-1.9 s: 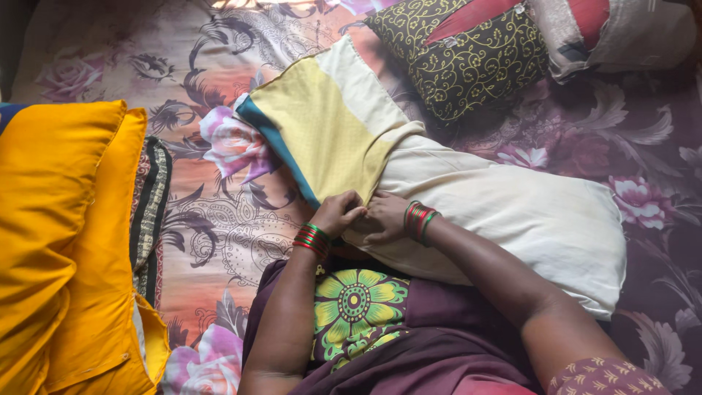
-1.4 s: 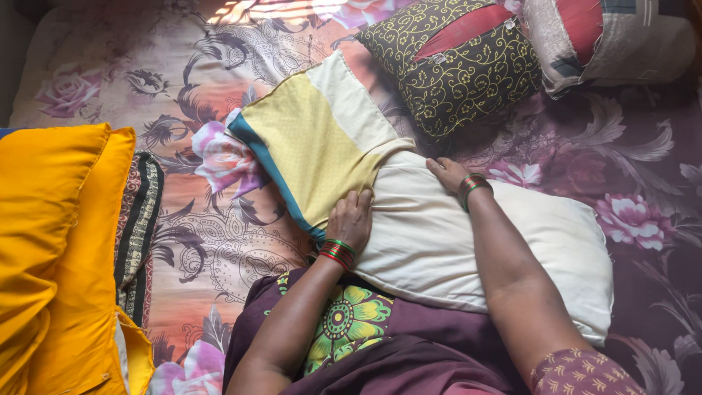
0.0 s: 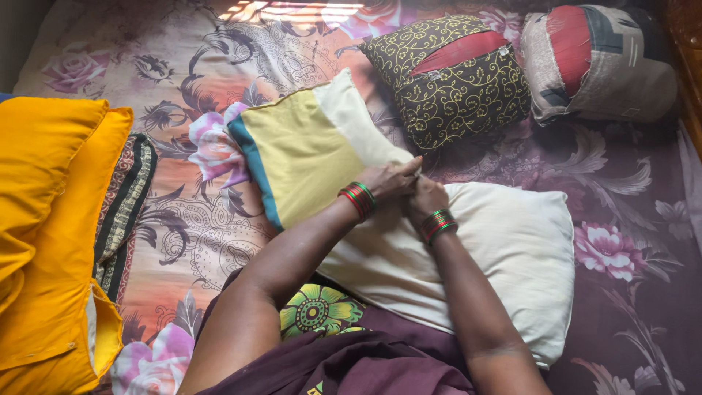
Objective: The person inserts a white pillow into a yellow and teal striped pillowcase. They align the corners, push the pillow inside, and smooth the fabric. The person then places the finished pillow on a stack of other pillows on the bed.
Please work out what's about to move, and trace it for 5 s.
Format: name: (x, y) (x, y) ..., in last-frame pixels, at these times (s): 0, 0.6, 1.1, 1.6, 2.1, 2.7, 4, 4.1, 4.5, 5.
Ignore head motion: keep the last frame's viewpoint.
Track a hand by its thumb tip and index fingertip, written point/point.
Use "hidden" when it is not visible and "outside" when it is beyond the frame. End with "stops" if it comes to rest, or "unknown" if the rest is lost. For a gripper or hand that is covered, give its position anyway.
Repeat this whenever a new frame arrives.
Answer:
white pillow: (466, 250) (457, 237) (458, 228) (400, 232) (436, 215) (404, 224) (434, 249) (439, 253) (427, 255) (389, 263)
yellow and teal striped pillowcase: (310, 151) (335, 137) (332, 129) (303, 133) (303, 141) (303, 136) (325, 179) (322, 182) (293, 180) (282, 187)
left hand: (404, 179)/(420, 170) (321, 207)/(308, 194) (329, 195)/(321, 180) (286, 184)/(277, 176) (354, 214)/(350, 211) (340, 202)/(329, 185) (412, 219)/(409, 222) (397, 215)/(395, 214) (341, 196)/(341, 181) (344, 235)/(344, 225)
right hand: (404, 190)/(408, 185) (358, 220)/(371, 203) (373, 198)/(357, 178) (304, 226)/(289, 200) (338, 180)/(334, 156) (397, 155)/(413, 141) (367, 213)/(375, 207) (360, 220)/(366, 208) (349, 225)/(350, 196) (375, 174)/(365, 175)

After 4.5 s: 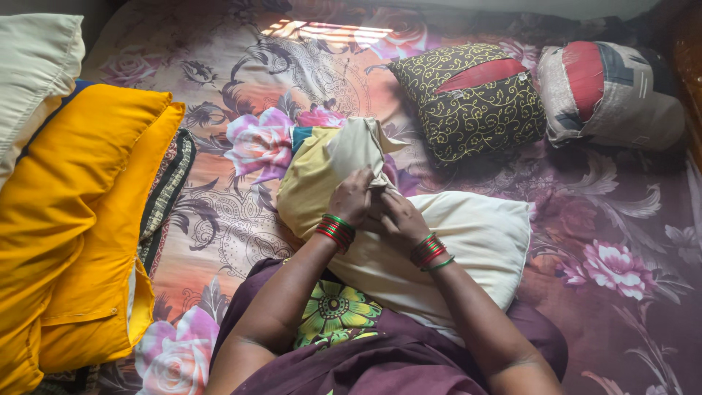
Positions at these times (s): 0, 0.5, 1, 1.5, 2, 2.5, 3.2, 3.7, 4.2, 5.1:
white pillow: (450, 247) (414, 251) (412, 241) (413, 214) (432, 209) (426, 207) (429, 216) (413, 227) (408, 240) (473, 227)
yellow and teal striped pillowcase: (332, 170) (322, 176) (330, 172) (323, 156) (331, 150) (340, 142) (336, 157) (338, 161) (326, 166) (355, 149)
left hand: (375, 185)/(376, 172) (374, 222)/(374, 215) (389, 221)/(390, 213) (320, 199)/(314, 189) (310, 199)/(305, 189) (327, 185)/(328, 173) (362, 200)/(351, 192) (364, 210)/(350, 189) (365, 189)/(360, 163) (376, 173)/(374, 150)
right hand: (378, 216)/(381, 190) (402, 175)/(392, 176) (363, 91)/(362, 77) (330, 227)/(336, 221) (349, 206)/(343, 186) (354, 214)/(339, 195) (350, 234)/(346, 226) (411, 164)/(430, 151) (387, 208)/(393, 186) (374, 228)/(381, 197)

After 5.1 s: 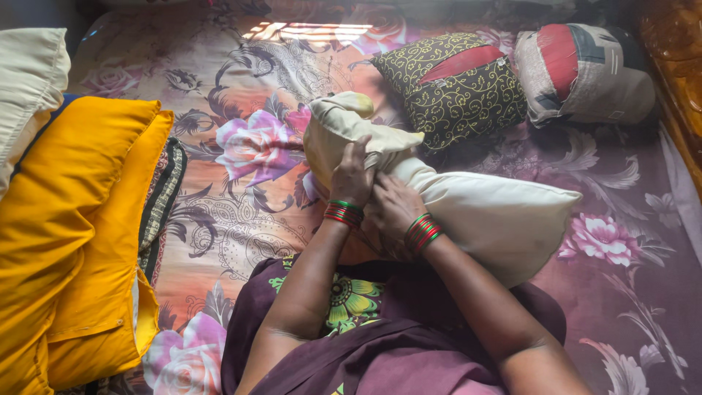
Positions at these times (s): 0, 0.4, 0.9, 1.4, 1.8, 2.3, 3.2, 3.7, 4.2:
white pillow: (466, 211) (455, 214) (480, 196) (493, 176) (491, 174) (423, 195) (404, 220) (379, 238) (384, 236)
yellow and teal striped pillowcase: (349, 140) (351, 143) (382, 125) (395, 130) (395, 123) (345, 82) (321, 151) (299, 158) (303, 164)
left hand: (371, 162)/(368, 140) (408, 172)/(398, 173) (404, 192)/(407, 170) (386, 199)/(365, 183) (392, 203)/(367, 170) (387, 143)/(371, 107) (361, 223)/(357, 213) (365, 207)/(349, 183) (368, 195)/(372, 175)
right hand: (371, 217)/(376, 186) (363, 213)/(368, 184) (410, 150)/(412, 138) (413, 199)/(421, 178) (419, 188)/(420, 181) (429, 150)/(425, 121) (322, 197)/(320, 186) (373, 207)/(364, 206) (391, 203)/(391, 203)

